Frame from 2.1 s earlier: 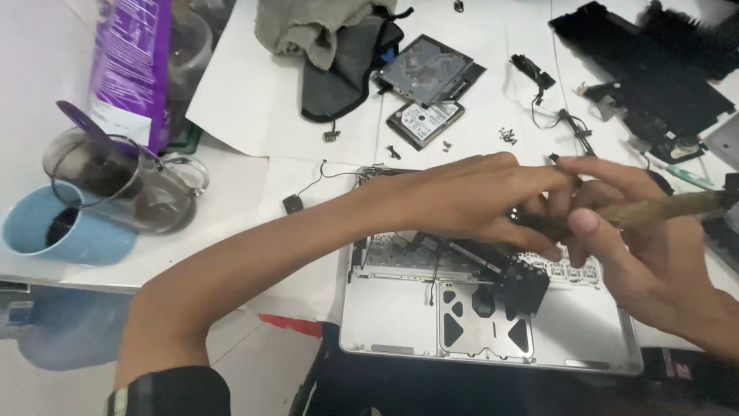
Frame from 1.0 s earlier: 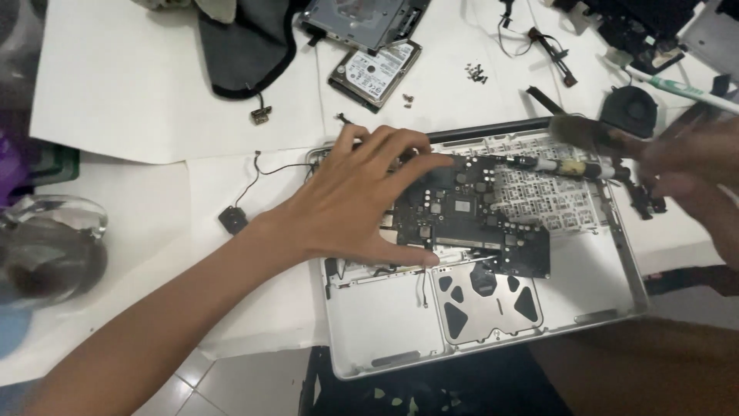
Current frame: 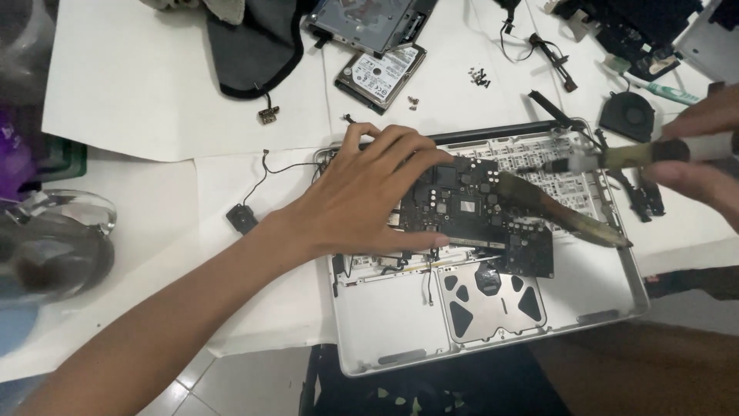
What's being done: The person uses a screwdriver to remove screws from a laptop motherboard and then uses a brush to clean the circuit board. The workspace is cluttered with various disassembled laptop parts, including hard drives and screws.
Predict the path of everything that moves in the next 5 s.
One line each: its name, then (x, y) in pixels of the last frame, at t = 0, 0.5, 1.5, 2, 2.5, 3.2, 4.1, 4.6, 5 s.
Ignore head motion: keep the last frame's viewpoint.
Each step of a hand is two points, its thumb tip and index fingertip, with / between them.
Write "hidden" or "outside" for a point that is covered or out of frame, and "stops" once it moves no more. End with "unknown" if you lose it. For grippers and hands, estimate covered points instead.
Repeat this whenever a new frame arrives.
precision screwdriver with yellow tape: (635, 155) (474, 147) (458, 173) (440, 180) (431, 178) hidden (350, 80) (335, 57) (365, 69)
black laptop motherboard: (468, 215) (465, 222) (459, 226) (461, 233) (462, 233) (460, 236) (460, 224) stops
left hand: (446, 243)/(450, 158) (435, 201)/(432, 186) (426, 219)/(432, 198) (420, 232)/(420, 202) (431, 211)/(422, 198) (433, 218)/(416, 196) (416, 143)/(403, 123) (402, 123)/(391, 106) (411, 134)/(406, 121)
right hand: (643, 168)/(640, 137) (474, 141)/(486, 81) (444, 190)/(460, 170) (425, 215)/(416, 163) (481, 170)/(399, 160) (480, 165)/(402, 161) (437, 177)/(437, 160) (466, 82)/(466, 84) (472, 76)/(467, 75)

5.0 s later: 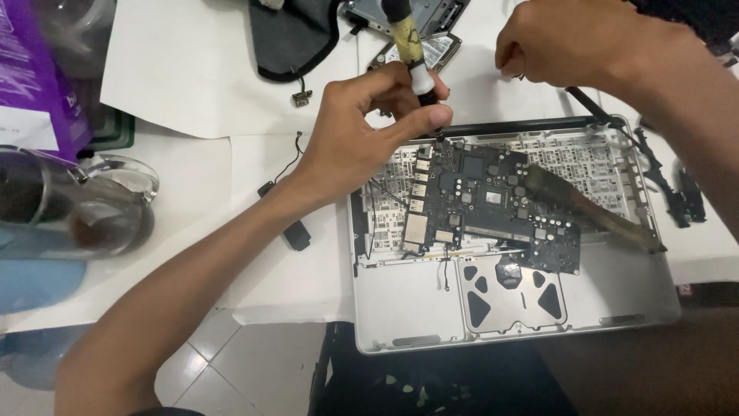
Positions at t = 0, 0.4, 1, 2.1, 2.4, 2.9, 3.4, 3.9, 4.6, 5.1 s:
precision screwdriver with yellow tape: (408, 44) (422, 50) (454, 58) (463, 101) (469, 103) (470, 97) (483, 113) (480, 128) (478, 114) (475, 118)
left hand: (448, 112)/(443, 101) (451, 121)/(438, 117) (451, 139)/(451, 110) (453, 161)/(441, 152) (450, 161)/(442, 159) (451, 159)/(438, 154) (453, 166)/(465, 149) (448, 193)/(455, 151) (447, 203)/(452, 156) (445, 204)/(453, 151)
right hand: (511, 64)/(505, 63) (512, 47)/(508, 36) (543, 93)/(520, 6) (456, 132)/(455, 80) (446, 124)/(466, 74) (443, 124)/(458, 76) (481, 131)/(444, 70) (451, 124)/(522, 113) (474, 139)/(468, 129) (474, 143)/(466, 129)

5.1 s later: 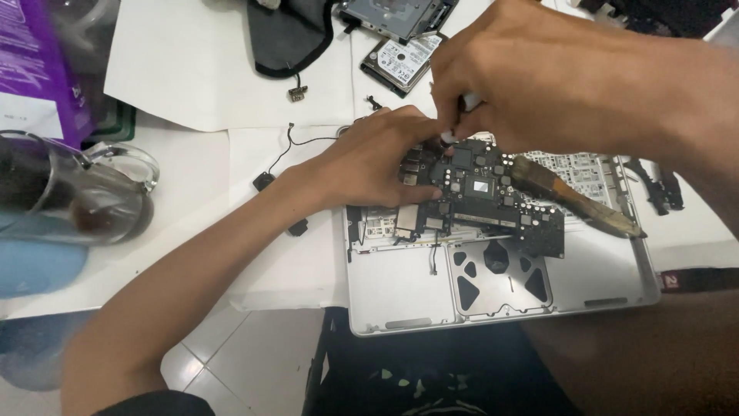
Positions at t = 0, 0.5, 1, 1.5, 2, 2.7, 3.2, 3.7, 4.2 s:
precision screwdriver with yellow tape: (464, 111) (479, 116) (555, 156) (552, 165) (535, 153) (498, 127) (500, 124) (500, 120) (508, 116)
black laptop motherboard: (478, 195) (478, 189) (459, 181) (459, 183) (460, 183) (459, 185) (464, 186) stops
left hand: (438, 196)/(444, 145) (430, 238)/(451, 132) (423, 239)/(434, 138) (423, 239)/(433, 143) (423, 240)/(433, 142) (421, 239)/(433, 144) (422, 238)/(435, 146) (422, 251)/(438, 142) (429, 229)/(443, 139)
right hand: (463, 135)/(456, 122) (484, 122)/(467, 111) (549, 171)/(561, 155) (542, 172)/(549, 178) unknown

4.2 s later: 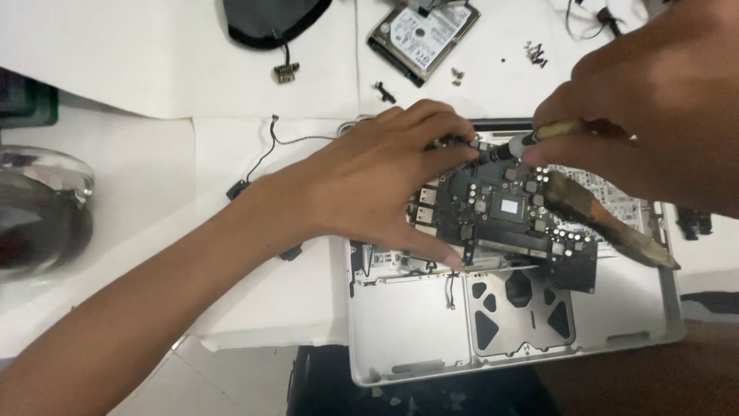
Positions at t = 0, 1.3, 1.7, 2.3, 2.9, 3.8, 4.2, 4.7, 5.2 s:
precision screwdriver with yellow tape: (554, 132) (622, 239) (641, 260) (713, 158) outside outside outside outside outside
black laptop motherboard: (506, 216) (507, 192) (531, 196) (548, 211) (548, 213) (536, 219) (528, 219) stops
green and white toothbrush: hidden hidden outside outside outside outside outside (713, 118) (694, 126)
left hand: (457, 270)/(474, 155) (504, 212)/(501, 209) (509, 209)/(505, 205) (504, 212)/(487, 216) (513, 191)/(483, 218) (506, 193)/(478, 219) (497, 197)/(471, 230) (499, 194)/(469, 222) (499, 205)/(468, 221)
right hand: (532, 161)/(540, 123) (609, 254)/(597, 219) (612, 245)/(611, 208) (729, 121)/(709, 110) outside/(721, 137) outside outside outside outside

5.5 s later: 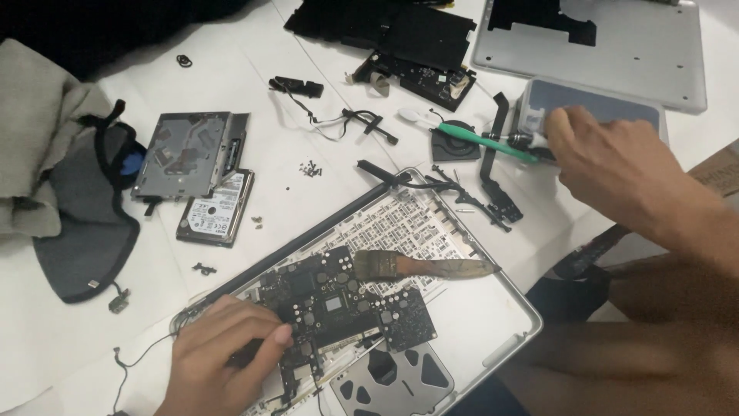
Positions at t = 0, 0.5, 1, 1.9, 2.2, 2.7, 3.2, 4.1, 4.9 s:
precision screwdriver with yellow tape: (540, 141) (653, 12) (597, 101) (643, 50) (686, 5) (609, 66) (550, 164) (666, 59) (605, 110)
black laptop motherboard: (335, 314) (322, 323) (324, 318) (329, 307) (331, 305) (331, 307) (333, 304) (320, 313) (315, 312)
screwdriver bit case with clear lids: (592, 125) (601, 128) (595, 118) (612, 108) (624, 95) (587, 127) (591, 116) (575, 134) (575, 134)
left hand: (287, 326)/(283, 340) (217, 316)/(215, 349) unknown
right hand: (572, 145)/(573, 139) (635, 50)/(653, 25) (588, 163)/(596, 96) (628, 89)/(618, 89) (637, 54)/(669, 43) (579, 101)/(595, 82) (584, 156)/(579, 139) (636, 64)/(640, 77) (601, 122)/(575, 110)

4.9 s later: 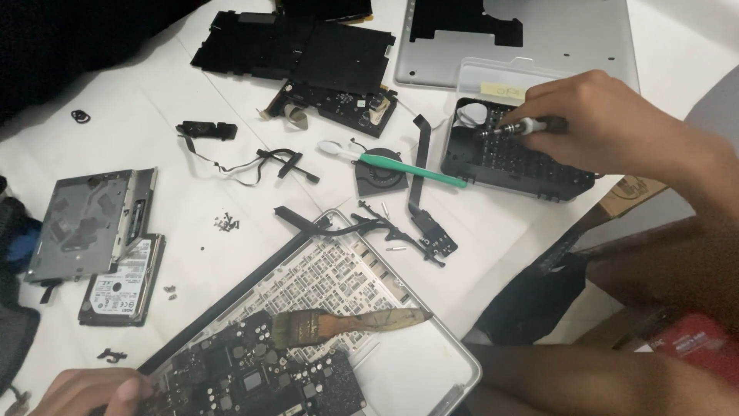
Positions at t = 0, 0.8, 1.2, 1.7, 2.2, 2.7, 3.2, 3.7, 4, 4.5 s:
precision screwdriver with yellow tape: (533, 125) (550, 118) (364, 350) (320, 407) (321, 408) (504, 104) (525, 107) (530, 120) (511, 147) (513, 144)
black laptop motherboard: (254, 379) (256, 381) (241, 382) outside outside (259, 385) (263, 378) (266, 377) (263, 378) (260, 382)
small metal screwdriver bit: hidden hidden (329, 401) outside outside (462, 145) hidden hidden hidden hidden
left hand: (132, 382)/(155, 396) (134, 379)/(143, 395) outside outside outside outside/(303, 383) (317, 398)/(311, 371) (316, 399)/(312, 370) stops
right hand: (531, 138)/(504, 126) (509, 154)/(501, 168) (333, 381)/(321, 378) outside outside (468, 150)/(466, 139) (501, 135)/(497, 116) (500, 150)/(494, 130) (512, 159)/(497, 159) (509, 166)/(500, 157)

